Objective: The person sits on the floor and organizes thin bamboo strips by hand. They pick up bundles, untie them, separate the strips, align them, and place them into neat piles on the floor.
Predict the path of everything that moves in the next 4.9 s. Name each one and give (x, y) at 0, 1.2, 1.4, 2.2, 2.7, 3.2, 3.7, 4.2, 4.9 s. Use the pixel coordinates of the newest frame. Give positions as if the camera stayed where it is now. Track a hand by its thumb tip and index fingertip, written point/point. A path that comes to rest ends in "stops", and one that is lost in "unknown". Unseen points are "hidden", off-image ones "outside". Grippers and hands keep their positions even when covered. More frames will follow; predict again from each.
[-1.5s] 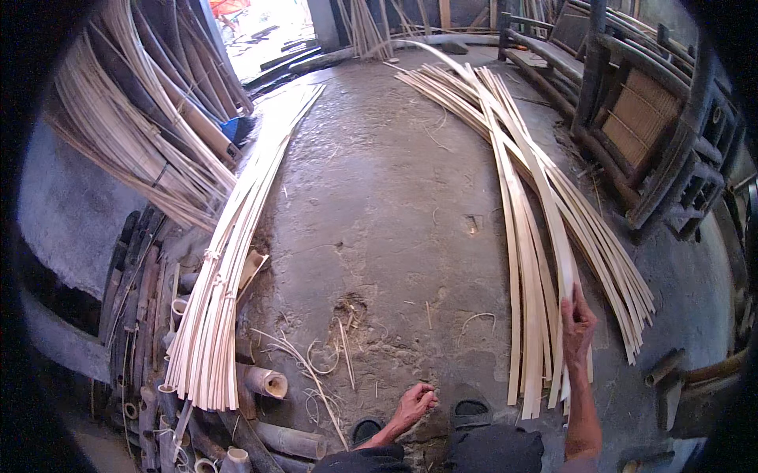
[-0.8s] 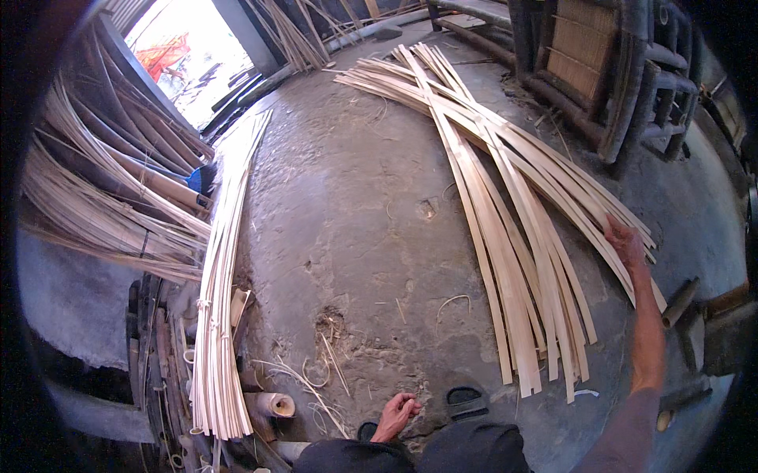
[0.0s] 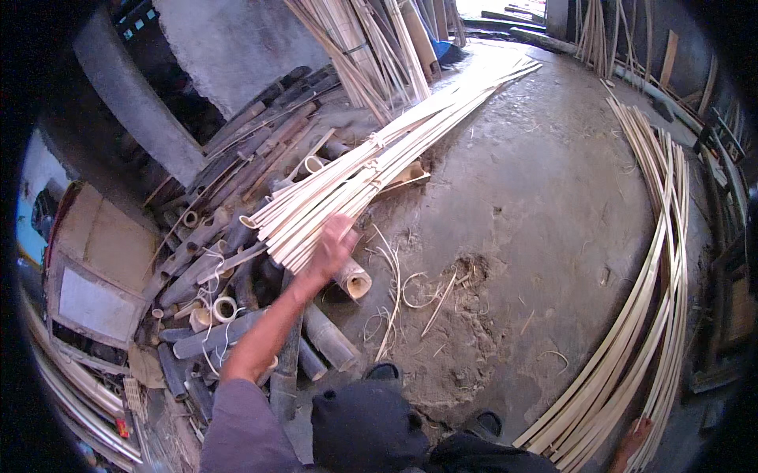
bundle of pale bamboo strips: (385, 160) (398, 154) (407, 179) (367, 114) (395, 78) (482, 194) (471, 250) (460, 258) (481, 237)
thin bamboo binding tie: hidden (350, 218) (322, 302) (284, 356) (337, 264) (427, 278) (435, 306) stops
left hand: (355, 235)/(350, 223) (326, 274)/(313, 260) (300, 382)/(286, 366) (309, 397)/(294, 382) (344, 349)/(333, 340) (406, 350)/(401, 343) (410, 365)/(404, 363) (407, 370)/(408, 363) (406, 369)/(403, 361)
right hand: (640, 420)/(647, 414) (570, 265)/(571, 256) (438, 209)/(442, 207) (335, 137)/(332, 141) outside/(415, 12) (504, 295)/(501, 292) (612, 457)/(604, 448) (484, 299)/(478, 293) (430, 306)/(437, 301)

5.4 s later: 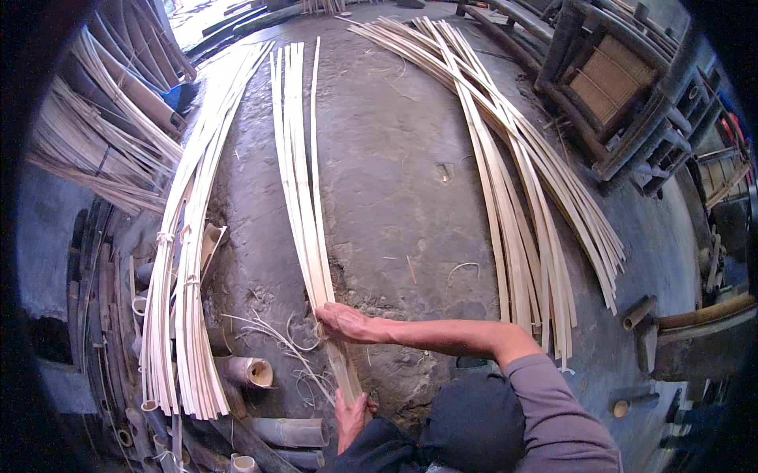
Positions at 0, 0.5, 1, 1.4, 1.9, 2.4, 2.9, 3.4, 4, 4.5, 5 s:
bundle of pale bamboo strips: (308, 231) (333, 235) (350, 231) (326, 274) (296, 283) (287, 288) (290, 294) (296, 290) (281, 286) stops
left hand: (364, 395)/(355, 390) (360, 395)/(350, 389) (356, 395)/(344, 387) (366, 395)/(356, 388) (372, 394)/(365, 390) (370, 394)/(364, 388) (366, 391)/(359, 388) (366, 391)/(356, 388) (337, 325)/(326, 332) (329, 329)/(328, 331) (332, 329)/(337, 327)
right hand: (322, 326)/(323, 318) (315, 329)/(321, 321) (311, 337)/(316, 325) (324, 326)/(333, 321) (326, 321)/(340, 327) (323, 313)/(333, 315) (345, 325)/(354, 324) (336, 318)/(342, 314) (328, 320)/(334, 308) (320, 319)/(317, 308) (319, 324)/(309, 316)

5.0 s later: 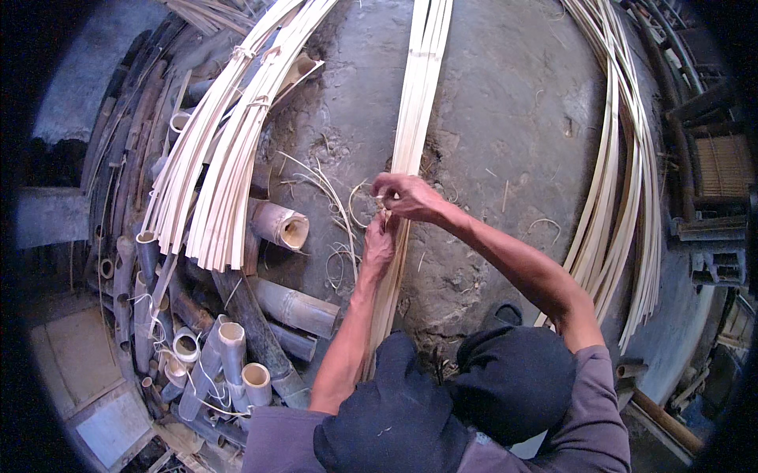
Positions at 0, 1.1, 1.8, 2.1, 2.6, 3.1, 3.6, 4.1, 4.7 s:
bundle of pale bamboo strips: (410, 140) (385, 126) (385, 126) (385, 126) (385, 126) (402, 146) (403, 146) (413, 132) (393, 143)
thin bamboo binding tie: (384, 207) (393, 198) (390, 196) (392, 202) (395, 209) (395, 208) (408, 194) (395, 190) (373, 214)
left hand: (392, 215)/(397, 215) (392, 218)/(397, 203) (390, 214)/(392, 201) (391, 216)/(389, 206) (396, 224)/(392, 209) (408, 250)/(406, 249) (411, 252)/(408, 249) (412, 249)/(407, 248) (398, 235)/(383, 207)
right hand: (386, 205)/(377, 192) (395, 201)/(397, 190) (398, 193)/(403, 200) (398, 203)/(402, 204) (404, 214)/(410, 213) (403, 199)/(410, 208) (421, 201)/(427, 193) (407, 187)/(407, 182) (399, 231)/(389, 222)

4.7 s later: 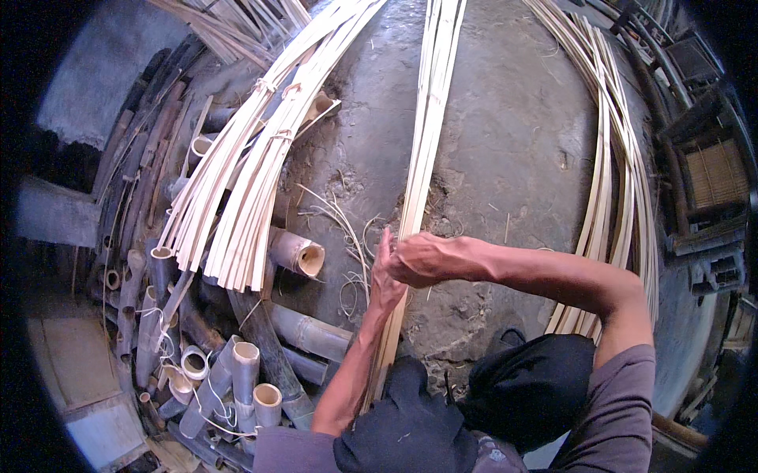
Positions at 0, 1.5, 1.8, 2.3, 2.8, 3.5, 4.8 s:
bundle of pale bamboo strips: (419, 177) (431, 167) (431, 167) (441, 174) (464, 149) (444, 101) (547, 175)
thin bamboo binding tie: (394, 242) (406, 240) (400, 251) (593, 154) hidden hidden hidden
left hand: (415, 264)/(402, 237) (390, 248)/(392, 245) (379, 249)/(388, 248) (417, 289)/(403, 277) (394, 286)/(399, 286) (465, 176)/(458, 158) (533, 221)/(527, 224)
right hand: (417, 259)/(409, 251) (429, 231)/(430, 218) (439, 248)/(442, 226) (532, 162)/(524, 161) (402, 219)/(392, 225) (464, 250)/(461, 212) (497, 326)/(492, 323)

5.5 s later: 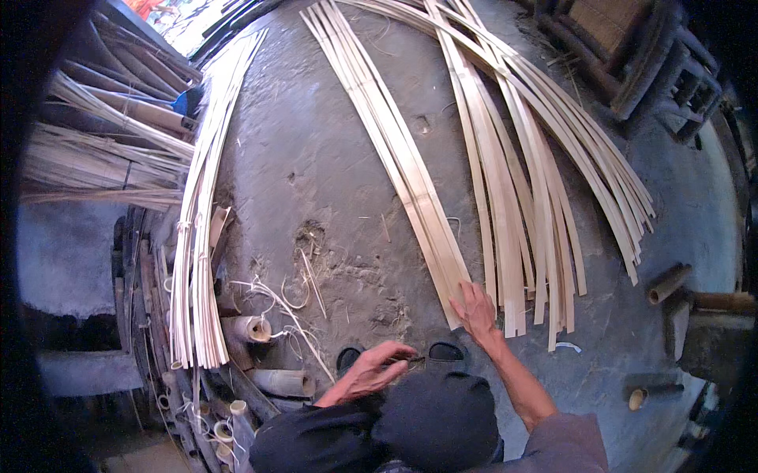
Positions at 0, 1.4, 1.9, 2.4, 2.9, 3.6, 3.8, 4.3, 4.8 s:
bundle of pale bamboo strips: (409, 177) (344, 190) stops
single flat bamboo strip: hidden (303, 222) (316, 216) (325, 220) (322, 221) (314, 221) stops
single flat bamboo strip: hidden (378, 203) (343, 208) (332, 218) (331, 218) (325, 216) stops
single flat bamboo strip: hidden hidden hidden hidden hidden hidden hidden (403, 190) (369, 195)
left hand: (404, 360)/(408, 346) (351, 306)/(358, 303) (370, 304)/(375, 302) (378, 312)/(380, 307) (379, 314)/(379, 309) (370, 311)/(361, 302) (382, 311)/(366, 286) (383, 310)/(373, 288) (386, 311)/(375, 289)
right hand: (456, 302)/(464, 284) (439, 291)/(443, 268) (396, 304)/(401, 285) (387, 322)/(387, 303) (386, 321)/(385, 302) (457, 284)/(466, 264) (457, 282)/(463, 264) (453, 286)/(457, 267) (407, 300)/(414, 279)

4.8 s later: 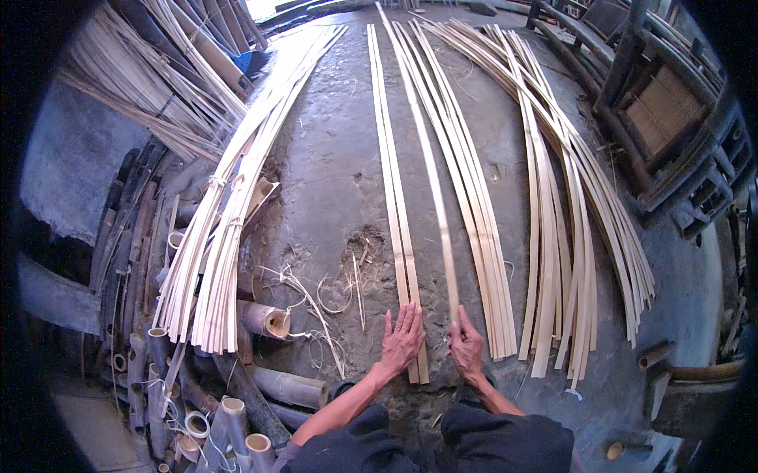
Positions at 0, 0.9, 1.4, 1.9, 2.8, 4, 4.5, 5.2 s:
single flat bamboo strip: (442, 219) (407, 222) (385, 222) (408, 223) (427, 229) (415, 227) stops
single flat bamboo strip: hidden hidden hidden (474, 234) (459, 230) (428, 227) (430, 228) (434, 231)
left hand: (422, 335)/(418, 310) (418, 310)/(423, 307) (391, 302)/(398, 303) (415, 296)/(419, 304) (445, 321)/(443, 308) (418, 325)/(415, 303) (417, 328)/(414, 304) (428, 333)/(425, 307)
right hand: (453, 327)/(461, 308) (422, 346)/(425, 325) (435, 340)/(437, 323) (484, 323)/(488, 306) (470, 323)/(484, 306) (429, 340)/(439, 320) (427, 347)/(437, 319) (441, 337)/(452, 315)

